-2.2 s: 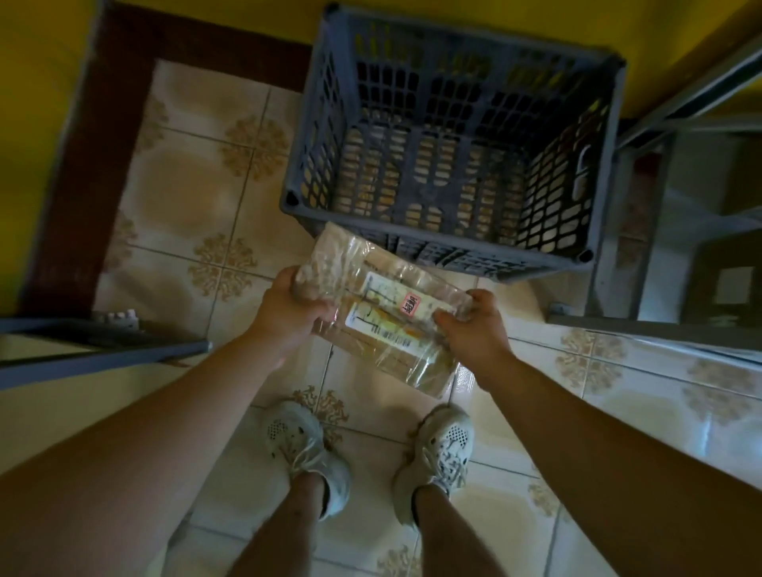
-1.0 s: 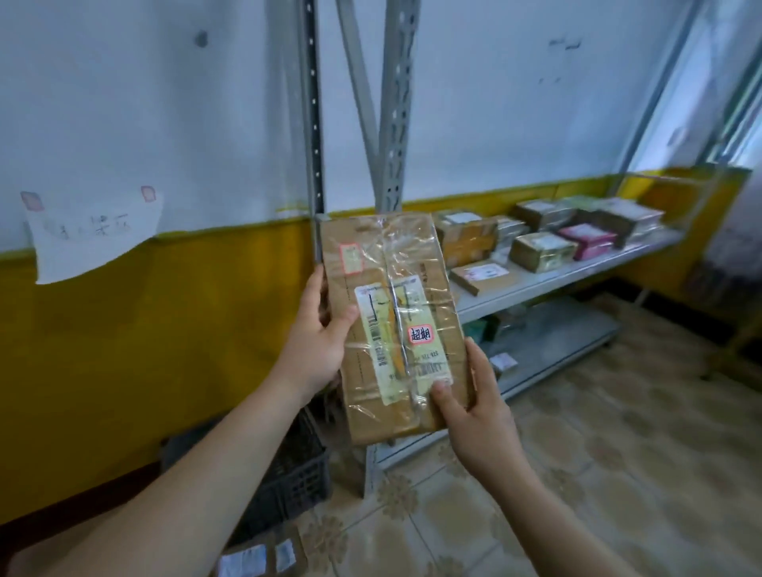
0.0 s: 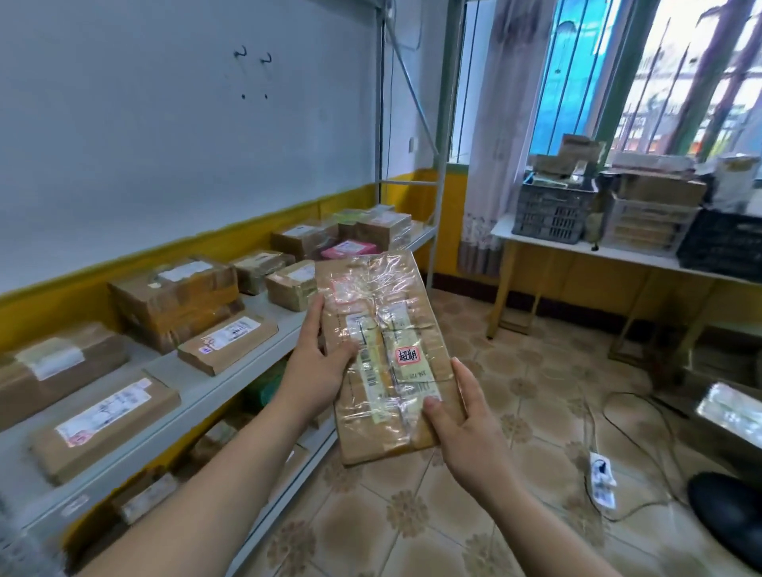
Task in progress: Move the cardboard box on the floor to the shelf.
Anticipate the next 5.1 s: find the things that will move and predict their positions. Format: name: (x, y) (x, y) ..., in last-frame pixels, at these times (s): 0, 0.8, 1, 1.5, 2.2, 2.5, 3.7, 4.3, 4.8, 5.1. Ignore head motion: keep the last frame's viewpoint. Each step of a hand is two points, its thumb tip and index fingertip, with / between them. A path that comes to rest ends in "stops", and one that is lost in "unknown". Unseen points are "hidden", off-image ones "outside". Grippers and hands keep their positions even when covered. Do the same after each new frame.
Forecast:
large tape-wrapped cardboard box: (388, 355) (432, 262) (451, 252) (454, 253) (430, 279) (413, 295) (378, 337) (366, 333) (365, 326) (364, 323)
left hand: (355, 336)/(321, 287) (414, 250)/(393, 226) (436, 239)/(415, 219) (440, 246)/(423, 236) (416, 278)/(397, 282) (399, 296)/(380, 302) (355, 344)/(347, 348) (360, 366)/(345, 366) stops
right hand: (429, 393)/(454, 352) (456, 277)/(468, 263) (476, 261)/(485, 249) (473, 254)/(479, 249) (441, 267)/(437, 268) (422, 282)/(416, 284) (382, 335)/(372, 329) (364, 333)/(359, 327) (371, 330)/(358, 324) (361, 330)/(355, 322)

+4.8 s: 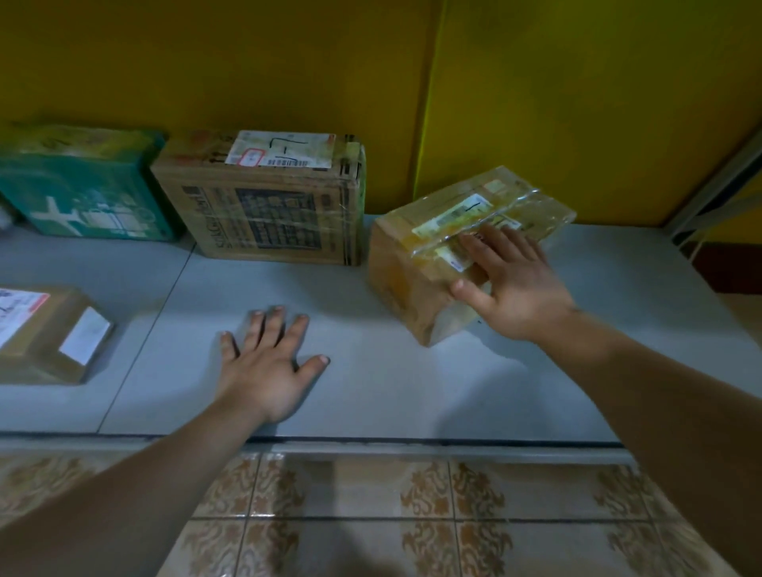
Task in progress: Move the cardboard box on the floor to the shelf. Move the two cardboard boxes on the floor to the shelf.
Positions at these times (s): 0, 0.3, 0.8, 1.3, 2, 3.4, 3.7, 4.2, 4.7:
large tape-wrapped cardboard box: (464, 250) (486, 239) (506, 237) (495, 212) (482, 206) hidden hidden hidden hidden
right hand: (454, 280)/(462, 229) (440, 250)/(467, 213) (445, 243)/(477, 208) (431, 210)/(462, 183) (423, 222)/(453, 182) unknown

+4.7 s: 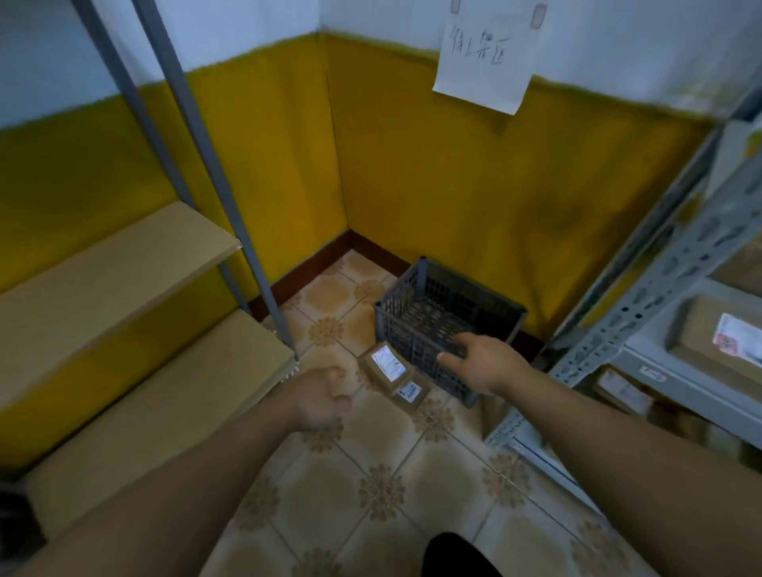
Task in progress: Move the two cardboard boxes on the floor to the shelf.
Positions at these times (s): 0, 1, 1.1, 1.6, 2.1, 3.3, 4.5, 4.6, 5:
small cardboard box with blue-marked label: (386, 365) (386, 363) (388, 366) (374, 376) (348, 375) (336, 290) hidden hidden hidden
flat cardboard box with red-stamped label: hidden hidden hidden (385, 357) (379, 360) (393, 297) hidden hidden hidden
left hand: (361, 395)/(345, 365) (370, 359)/(366, 349) (373, 361)/(370, 349) (367, 369)/(365, 364) (342, 369)/(334, 363) (322, 275)/(323, 258) unknown
right hand: (435, 351)/(455, 338) (397, 367)/(412, 364) (397, 369)/(413, 364) (394, 376)/(394, 377) (385, 367)/(396, 358) (397, 314)/(432, 301) unknown

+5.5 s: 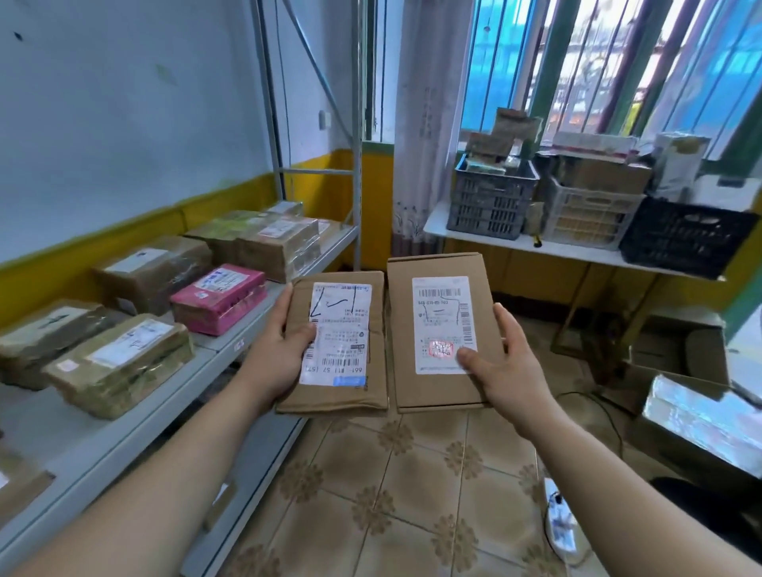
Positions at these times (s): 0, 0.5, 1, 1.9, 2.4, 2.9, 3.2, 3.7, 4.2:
small cardboard box with blue-marked label: (336, 341) (397, 277) (375, 254) (342, 301) (299, 369) (273, 417) (269, 423) (278, 418) (270, 422)
flat cardboard box with red-stamped label: (444, 330) (474, 265) (427, 242) (364, 272) (324, 330) (297, 380) stops
left hand: (312, 317)/(290, 277) (377, 267)/(358, 242) (359, 251)/(343, 236) (329, 302)/(305, 303) (286, 369)/(263, 376) (261, 418)/(242, 424) (256, 427)/(238, 434) (286, 412)/(264, 412) (275, 407)/(252, 415)
right hand: (461, 349)/(499, 301) (485, 275)/(508, 248) (434, 247)/(448, 228) (371, 271)/(362, 261) (332, 330)/(323, 322) (304, 375)/(295, 366) (299, 379)/(293, 368) (304, 395)/(289, 384) (302, 393)/(291, 384)

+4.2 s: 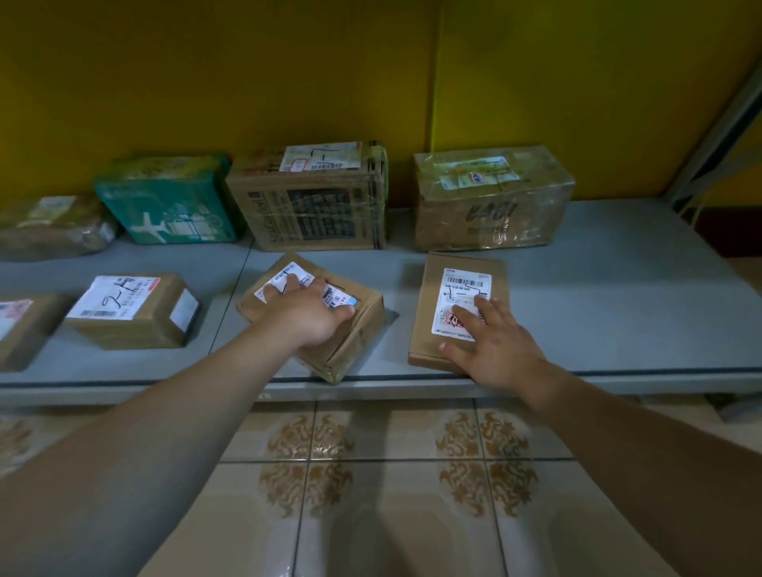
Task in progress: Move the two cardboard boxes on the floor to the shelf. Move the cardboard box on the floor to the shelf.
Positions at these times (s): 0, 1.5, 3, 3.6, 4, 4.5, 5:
small cardboard box with blue-marked label: (313, 314) (304, 304) (295, 289) (295, 289) (295, 289) hidden hidden
flat cardboard box with red-stamped label: (461, 312) (492, 311) (494, 305) (494, 305) (494, 305) hidden hidden
left hand: (353, 300)/(321, 270) (358, 295)/(332, 257) (347, 298)/(324, 260) unknown
right hand: (439, 339)/(455, 302) (444, 303)/(468, 277) (466, 274)/(495, 242) unknown

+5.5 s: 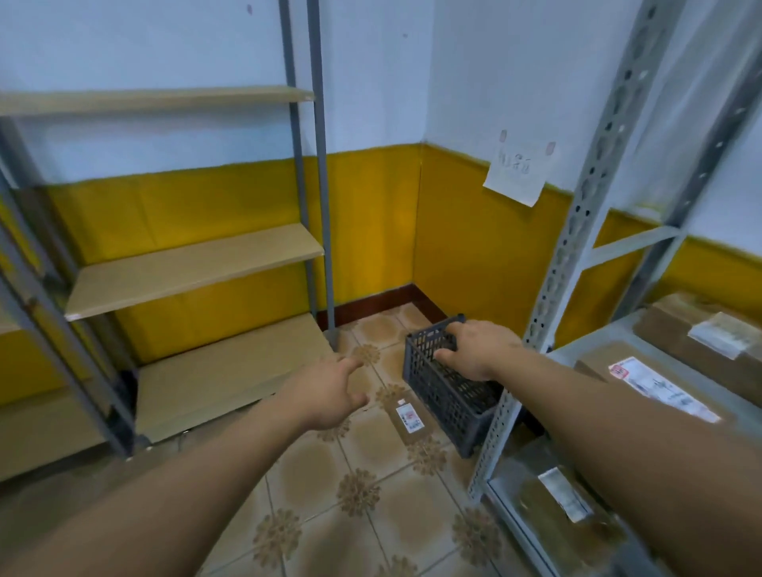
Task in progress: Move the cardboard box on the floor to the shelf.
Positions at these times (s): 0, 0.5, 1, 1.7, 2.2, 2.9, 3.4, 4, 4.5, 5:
flat cardboard box with two red stickers: (408, 416) (408, 416) (408, 416) (407, 415) (402, 423) (405, 362) (420, 301) (514, 474) outside hidden
left hand: (369, 391)/(361, 353) (383, 319)/(384, 305) (383, 324)/(387, 322) (389, 403)/(387, 399) (390, 412)/(394, 404) (389, 355)/(400, 344) (400, 286)/(413, 276) (478, 412)/(527, 390) outside unknown
right hand: (432, 347)/(444, 329) (434, 308)/(451, 305) (435, 334)/(445, 342) (413, 417)/(429, 415) (402, 429)/(420, 428) (402, 362)/(412, 370) (407, 307)/(425, 321) (421, 486)/(482, 542) outside unknown

